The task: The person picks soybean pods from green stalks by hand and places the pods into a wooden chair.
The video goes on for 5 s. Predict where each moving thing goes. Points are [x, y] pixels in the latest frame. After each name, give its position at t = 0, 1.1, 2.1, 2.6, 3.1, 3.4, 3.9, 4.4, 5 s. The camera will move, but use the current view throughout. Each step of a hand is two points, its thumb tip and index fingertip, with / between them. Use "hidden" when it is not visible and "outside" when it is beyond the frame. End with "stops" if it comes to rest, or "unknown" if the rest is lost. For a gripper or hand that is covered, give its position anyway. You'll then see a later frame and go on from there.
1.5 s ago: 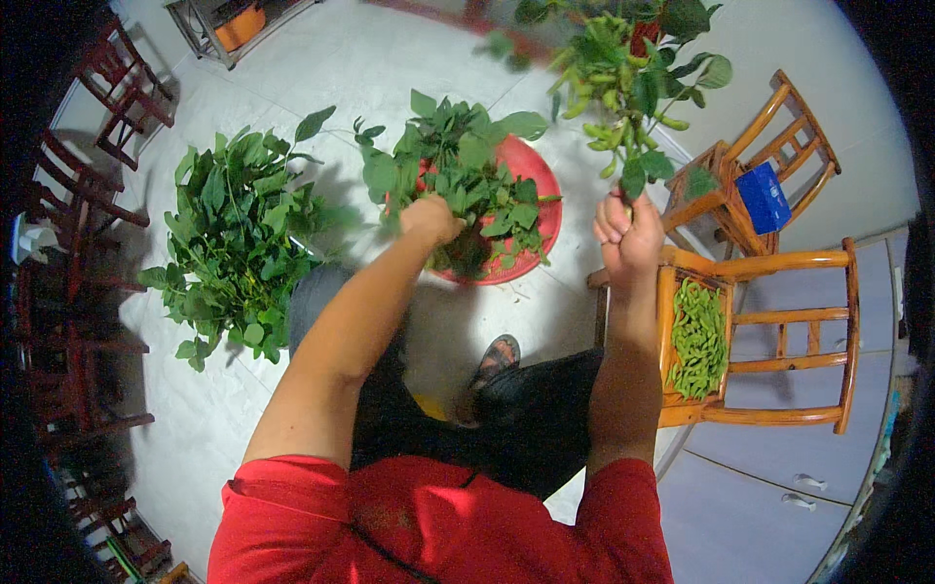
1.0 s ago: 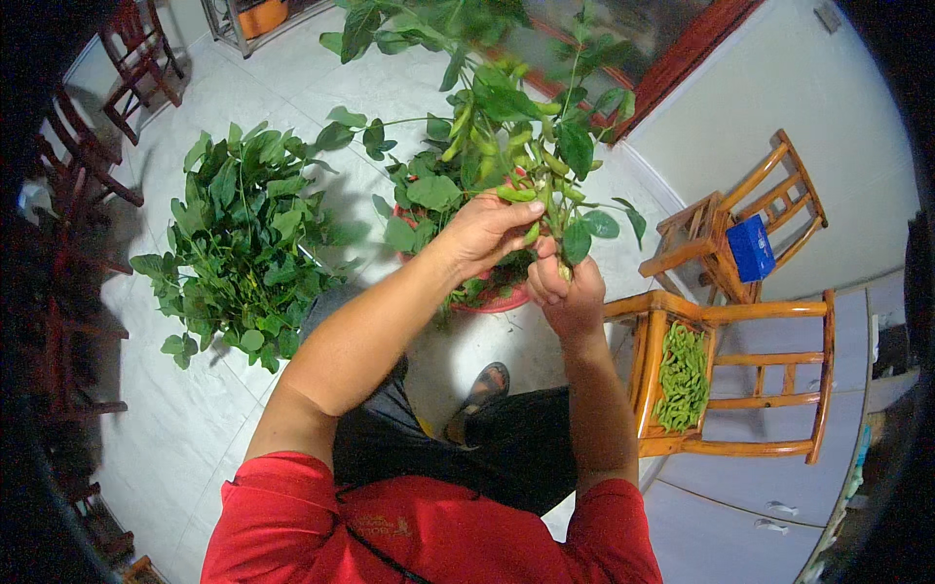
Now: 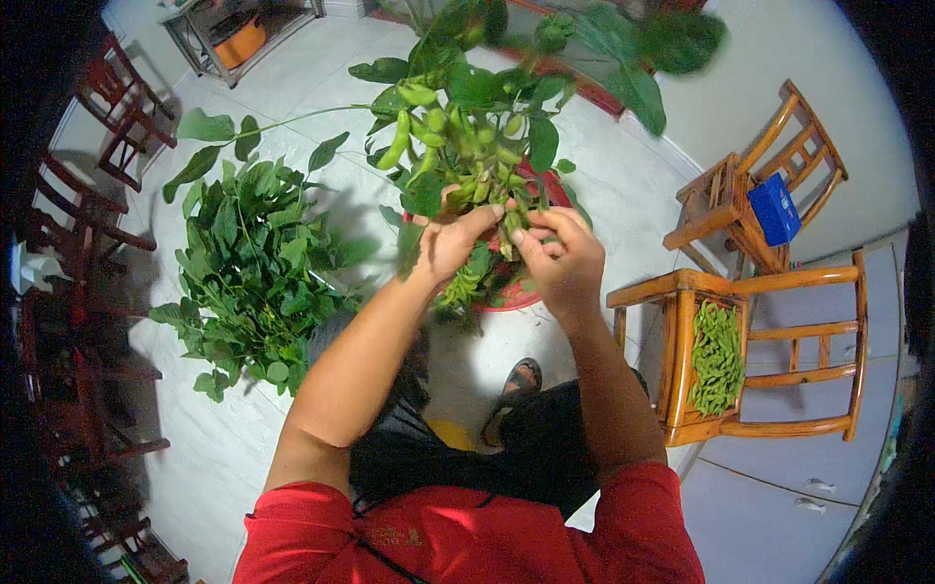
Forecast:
leafy soybean stalk with pods: [467, 124] [539, 123] [505, 121] [528, 120] [526, 132] [535, 125] [524, 115] [528, 109] [602, 170]
left hand: [500, 210]/[511, 198] [531, 213]/[532, 214] [509, 208]/[508, 210] [519, 211]/[523, 210] [523, 216]/[529, 215] [525, 221]/[529, 220] [500, 198]/[506, 200] [514, 220]/[494, 180] [539, 243]/[532, 205]
right hand: [521, 233]/[532, 216] [555, 223]/[544, 220] [531, 233]/[536, 225] [521, 244]/[524, 237] [510, 249]/[510, 238] [510, 261]/[510, 246] [535, 258]/[532, 271] [542, 234]/[537, 233] [549, 233]/[540, 240]

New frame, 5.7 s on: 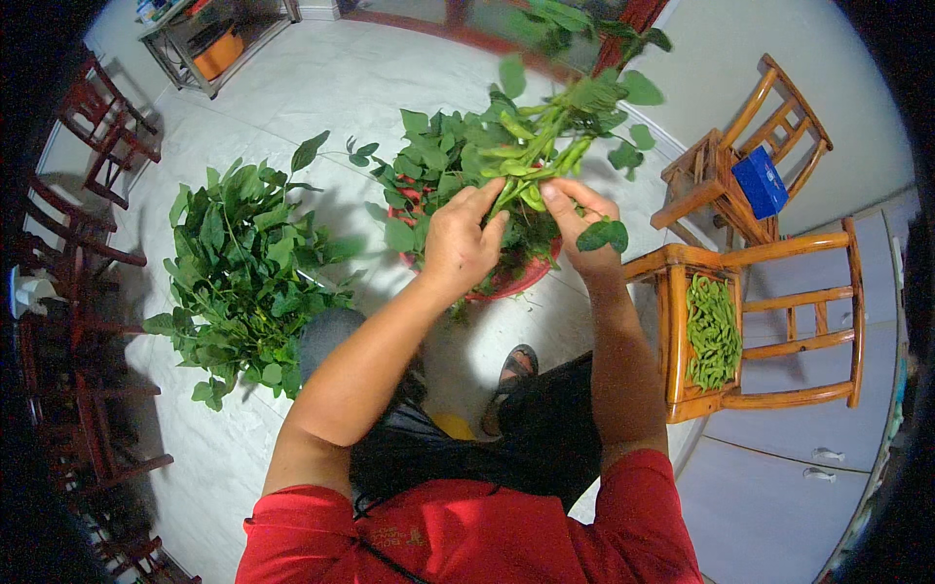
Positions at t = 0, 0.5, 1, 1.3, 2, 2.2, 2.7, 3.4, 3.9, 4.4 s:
leafy soybean stalk with pods: [552, 131] [593, 162] [583, 151] [505, 106] [525, 109] [540, 113] [567, 130] [564, 143] [517, 122] [553, 143]
handful of green soybean pods: hidden hidden hidden [604, 209] [565, 222] [590, 224] [577, 214] [591, 218] [563, 214] [554, 215]
left hand: [503, 216]/[500, 181] [512, 238]/[514, 214] [518, 219]/[519, 206] [484, 187]/[487, 202] [484, 196]/[470, 171] [489, 196]/[486, 176] [508, 215]/[505, 192] [517, 220]/[505, 204] [500, 205]/[493, 190] [507, 223]/[495, 204]
right hand: [550, 190]/[543, 192] [527, 232]/[528, 231] [533, 208]/[531, 223] [613, 186]/[604, 197] [531, 196]/[517, 210] [559, 186]/[537, 204] [545, 192]/[555, 197] [573, 183]/[560, 201] [528, 195]/[532, 213] [524, 202]/[525, 213]

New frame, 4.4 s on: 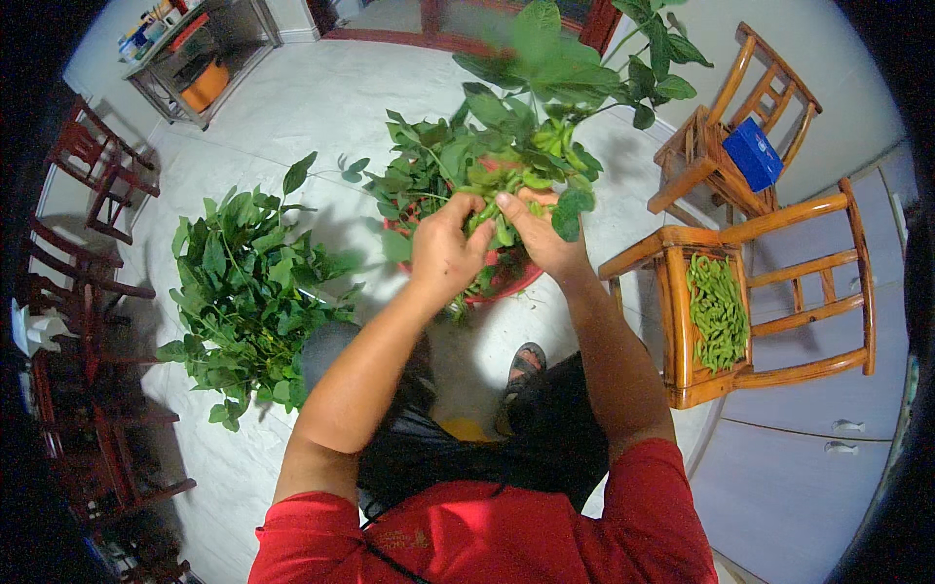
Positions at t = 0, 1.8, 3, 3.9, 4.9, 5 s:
leafy soybean stalk with pods: [529, 139] [476, 127] [472, 114] [483, 139] [474, 129] [475, 131]
handful of green soybean pods: [538, 210] [605, 194] [613, 197] hidden hidden hidden
left hand: [491, 223]/[478, 205] [464, 197]/[460, 190] [435, 180]/[432, 178] [462, 199]/[455, 193] [438, 201]/[438, 214] [440, 200]/[443, 213]
right hand: [506, 201]/[510, 211] [606, 155]/[594, 165] [625, 187]/[616, 192] [734, 264]/[754, 265] [513, 156]/[514, 137] [513, 156]/[514, 138]

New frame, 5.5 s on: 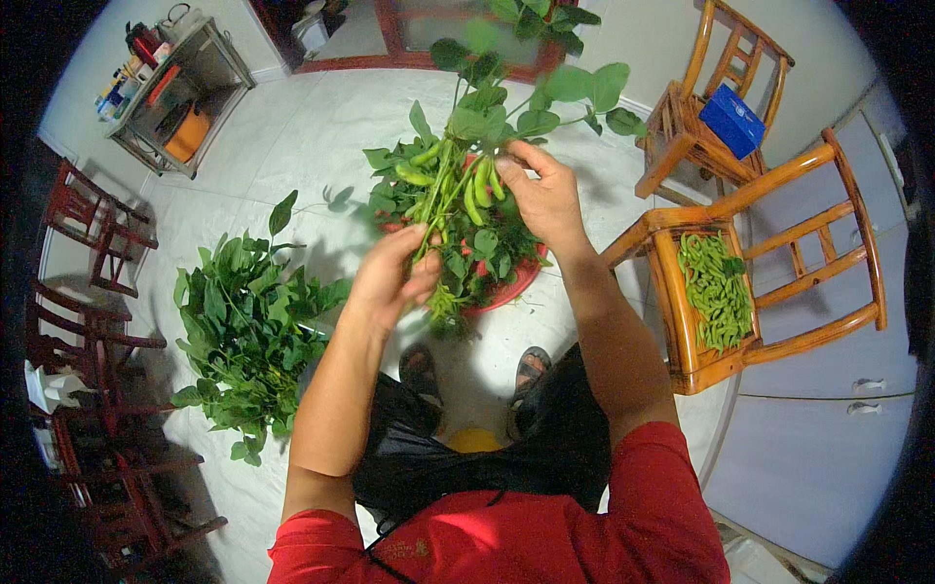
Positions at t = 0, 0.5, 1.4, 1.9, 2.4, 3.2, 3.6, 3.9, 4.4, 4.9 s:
leafy soybean stalk with pods: [460, 153] [463, 156] [459, 151] [469, 164] [399, 149] [427, 168] [400, 165] [437, 166] [368, 150] [389, 150]
handful of green soybean pods: hidden hidden hidden hidden [543, 183] [575, 171] [526, 196] [541, 188] [561, 177] [484, 214]
left hand: [419, 223]/[435, 240] [433, 227]/[435, 243] [399, 221]/[418, 237] [433, 229]/[435, 253] [394, 211]/[389, 246] [434, 226]/[432, 254] [405, 219]/[401, 243] [429, 230]/[426, 251] [396, 224]/[391, 237] [420, 230]/[410, 236]
right hand: [502, 164]/[504, 151] [534, 158]/[534, 156] [495, 162]/[489, 156] [526, 166]/[529, 166] [546, 162]/[534, 161] [578, 154]/[574, 164] [520, 167]/[510, 167] [476, 194]/[471, 193] [559, 160]/[557, 172] [453, 212]/[451, 196]

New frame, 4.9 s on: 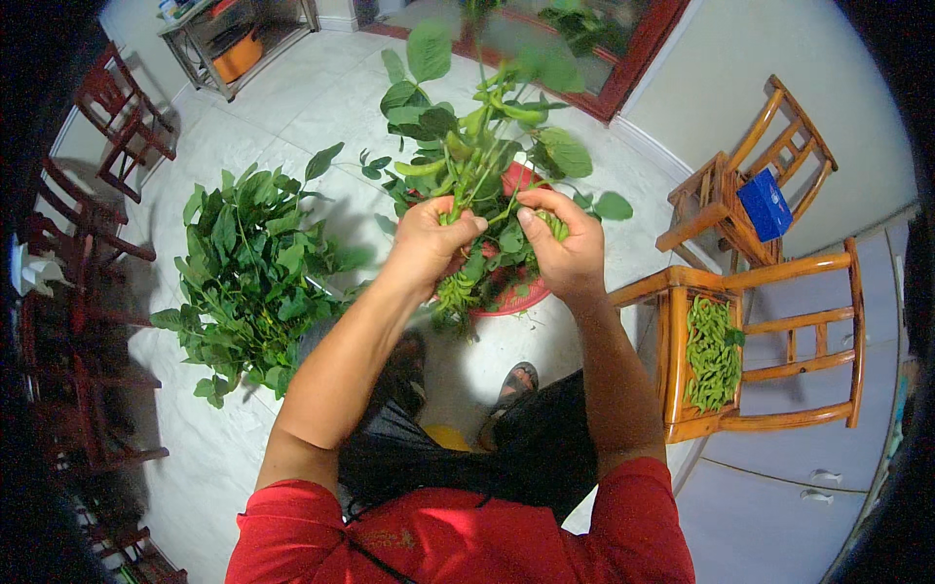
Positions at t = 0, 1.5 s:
leafy soybean stalk with pods: [479, 134] [502, 135]
right hand: [524, 214]/[525, 198] [702, 278]/[704, 277]

